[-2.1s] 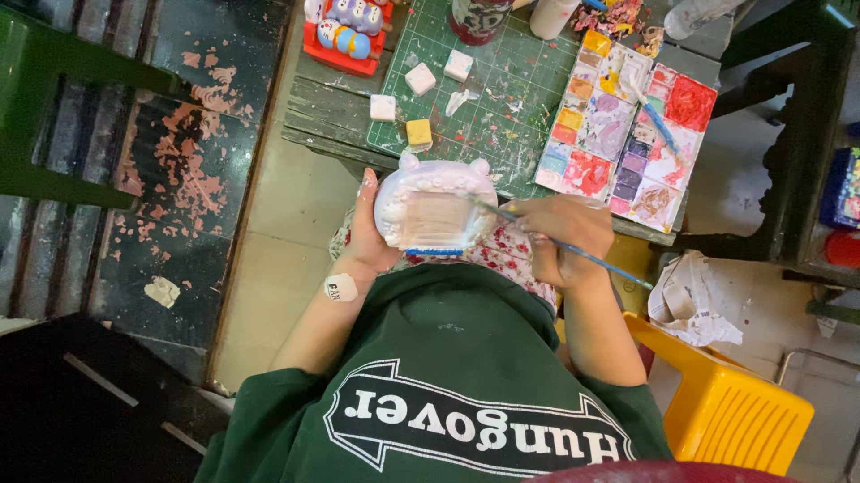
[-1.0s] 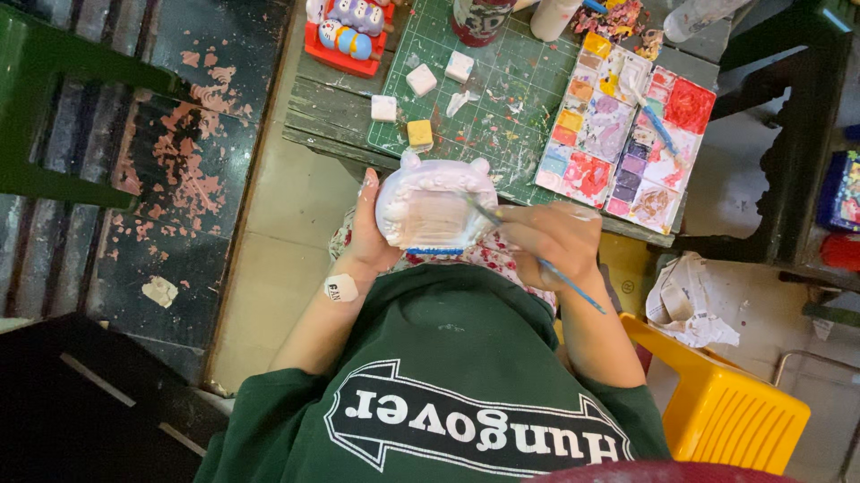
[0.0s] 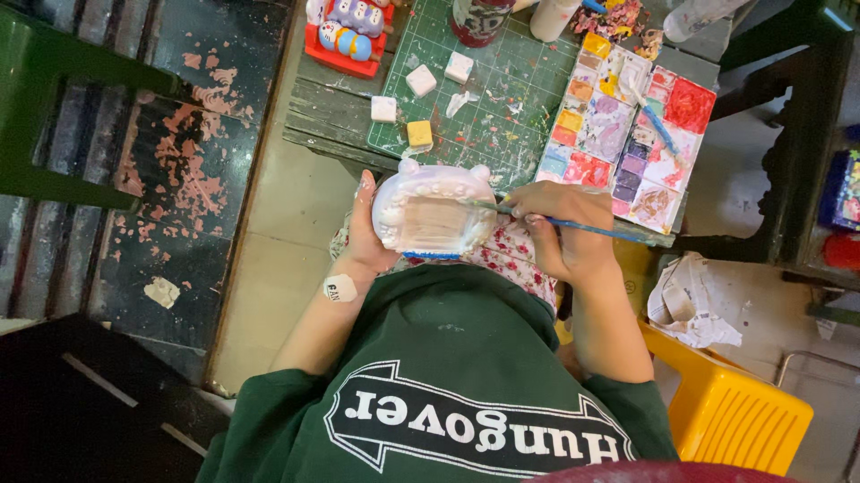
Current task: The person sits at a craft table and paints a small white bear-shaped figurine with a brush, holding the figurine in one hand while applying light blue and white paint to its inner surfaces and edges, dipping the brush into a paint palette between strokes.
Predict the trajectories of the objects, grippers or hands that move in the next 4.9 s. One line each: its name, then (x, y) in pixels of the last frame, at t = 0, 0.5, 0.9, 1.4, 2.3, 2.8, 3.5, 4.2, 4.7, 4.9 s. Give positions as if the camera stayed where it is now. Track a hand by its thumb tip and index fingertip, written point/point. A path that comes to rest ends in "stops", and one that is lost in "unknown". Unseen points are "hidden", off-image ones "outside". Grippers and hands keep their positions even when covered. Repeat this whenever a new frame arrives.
long thin blue paintbrush: (558, 221) (591, 214) (586, 228) (618, 186) (583, 182) (601, 190) (600, 196) (597, 203) (596, 199) (571, 200)
left hand: (364, 171)/(426, 169) (363, 172)/(425, 169) (363, 171)/(425, 169) (360, 170)/(422, 169) (356, 171)/(420, 169) (354, 170)/(421, 168) (348, 168)/(418, 165) (345, 164)/(418, 161) (353, 168)/(420, 166) (362, 171)/(429, 171)
right hand: (535, 205)/(531, 208) (560, 193)/(550, 197) (556, 205)/(549, 208) (591, 176)/(575, 174) (577, 175)/(565, 176) (593, 186)/(575, 188) (604, 193)/(587, 194) (602, 196)/(579, 200) (593, 195)/(580, 189) (551, 193)/(539, 188)

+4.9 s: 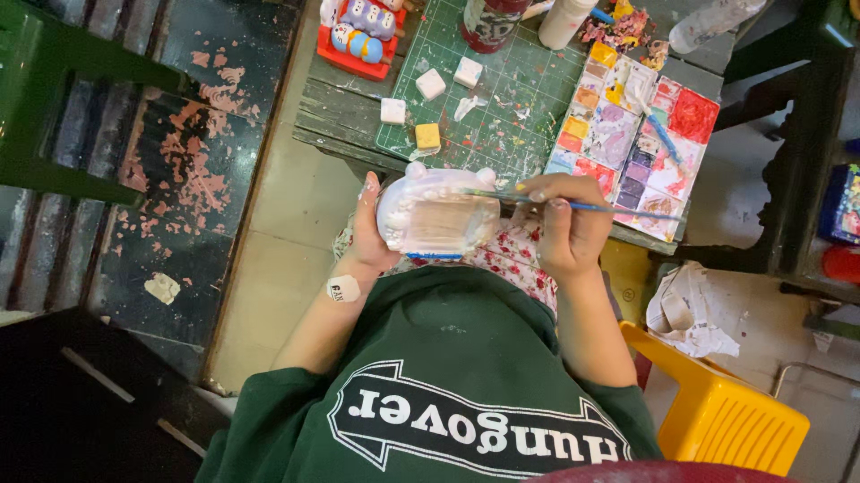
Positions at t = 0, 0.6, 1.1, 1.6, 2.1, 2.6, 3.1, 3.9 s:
long thin blue paintbrush: (575, 205) (554, 202) (549, 245) (550, 238) (572, 209) (598, 203) (595, 178) (582, 188)
right hand: (555, 198)/(544, 193) (532, 188)/(520, 192) (514, 220)/(507, 220) (523, 217)/(513, 221) (557, 203)/(541, 200) (574, 192)/(556, 192) (588, 173)/(570, 175) (572, 186)/(564, 184)

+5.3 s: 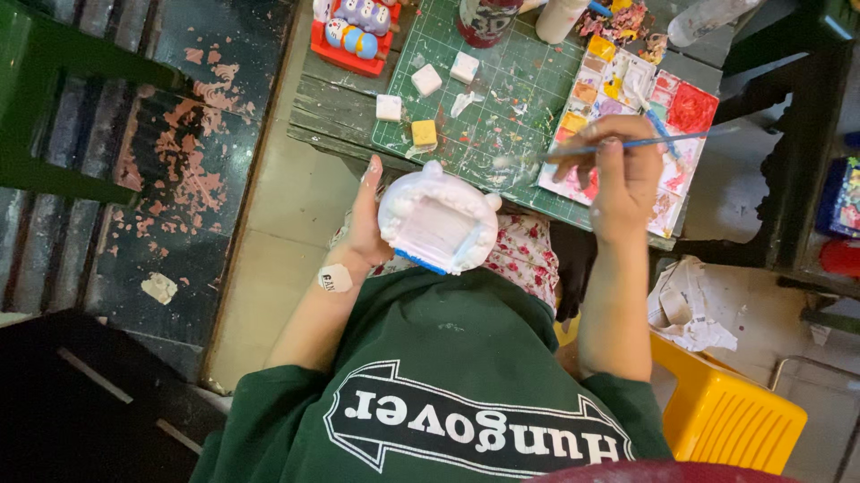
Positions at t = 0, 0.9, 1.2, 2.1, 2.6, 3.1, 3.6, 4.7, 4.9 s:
white bear-shaped figurine: (438, 221) (418, 205) (419, 206) (423, 220) (426, 218) (425, 218) (376, 203) stops
long thin blue paintbrush: (618, 145) (527, 185) (574, 205) (575, 203) (590, 195) (581, 211) (704, 190) (545, 254) (572, 268)
left hand: (371, 158)/(441, 174) (353, 155)/(422, 165) (323, 147)/(421, 161) (350, 138)/(435, 158) (352, 138)/(440, 157) (347, 138)/(440, 162) (296, 139)/(386, 153) stops
right hand: (606, 139)/(587, 143) (540, 201)/(523, 180) (581, 205)/(565, 197) (580, 194)/(560, 203) (590, 188)/(575, 199) (566, 201)/(555, 209) (694, 174)/(691, 175) (538, 234)/(547, 236) (575, 237)/(581, 244)

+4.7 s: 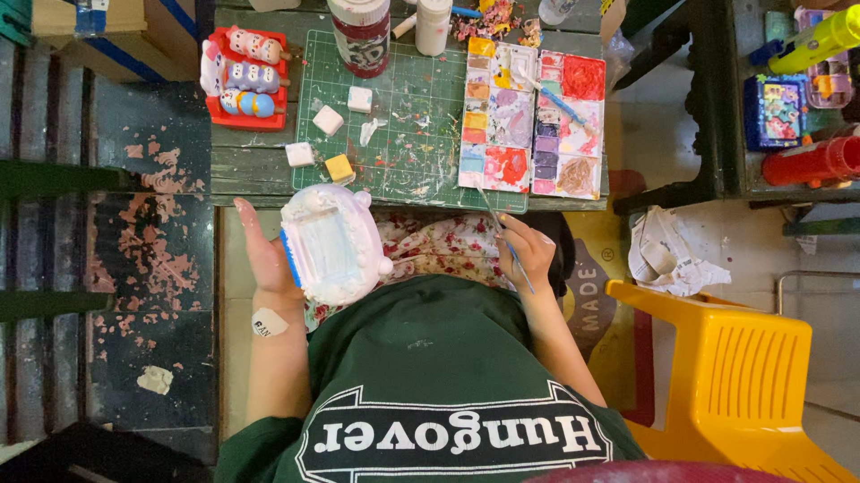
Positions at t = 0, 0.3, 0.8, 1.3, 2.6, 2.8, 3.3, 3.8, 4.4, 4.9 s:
white bear-shaped figurine: (333, 244) (336, 243) (336, 245) (322, 248) (342, 245) (342, 244) (365, 245) (383, 251) stops
long thin blue paintbrush: (507, 244) (534, 250) hidden hidden (537, 192) (543, 191) (536, 204) (487, 186) (492, 194) (490, 202)
left hand: (234, 204)/(324, 189) (237, 204)/(328, 189) (239, 214)/(329, 200) (225, 220)/(312, 203) (243, 212)/(334, 195) (243, 212)/(334, 194) (271, 204)/(363, 192) (300, 195)/(379, 190) stops
right hand: (496, 227)/(502, 226) (528, 220)/(535, 225) unknown

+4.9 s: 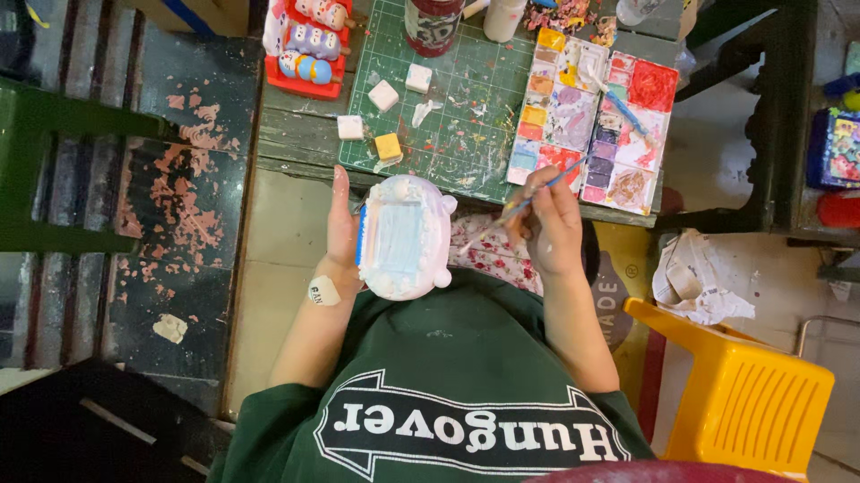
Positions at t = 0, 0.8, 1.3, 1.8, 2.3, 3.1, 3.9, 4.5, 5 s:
white bear-shaped figurine: (404, 237) (409, 237) (409, 235) (416, 238) (421, 239) (421, 246) (417, 245) (409, 238) (375, 229)
long thin blue paintbrush: (527, 201) (558, 190) (557, 235) (551, 230) (560, 214) (553, 191) (562, 194) (609, 189) (602, 188)
left hand: (333, 168)/(416, 176) (331, 167)/(419, 177) (326, 166)/(420, 178) (328, 174)/(418, 186) (335, 180)/(417, 196) (342, 182)/(424, 213) (334, 180)/(415, 200) (317, 177)/(407, 191) (270, 191)/(364, 188)
right hand: (537, 188)/(530, 192) (567, 182)/(561, 182) (559, 235)/(552, 229) (542, 219)/(537, 218) (548, 203)/(539, 206) (535, 186)/(526, 190) (553, 188)/(542, 189) (601, 173)/(594, 172) unknown

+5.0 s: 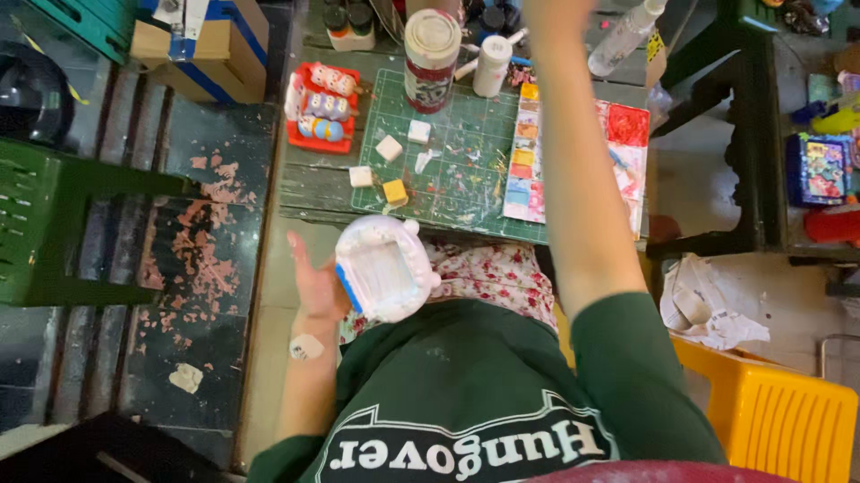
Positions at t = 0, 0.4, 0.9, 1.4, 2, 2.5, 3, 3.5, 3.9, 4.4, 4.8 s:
white bear-shaped figurine: (384, 267) (364, 260) (380, 254) (386, 256) (402, 271) (422, 286) stops
long thin blue paintbrush: (595, 217) (591, 217) (586, 217) (571, 230) (542, 213) (531, 218) (559, 234) (569, 261) (556, 272) (544, 255) (554, 225)
left hand: (287, 237)/(372, 230) (267, 231)/(353, 222) (291, 223)/(375, 212) (293, 222)/(382, 211) (323, 215)/(405, 223) (352, 219)/(426, 235) (354, 215)/(428, 231) (352, 213)/(427, 233) (352, 214)/(426, 234) (351, 215)/(423, 231) (354, 216)/(428, 235)

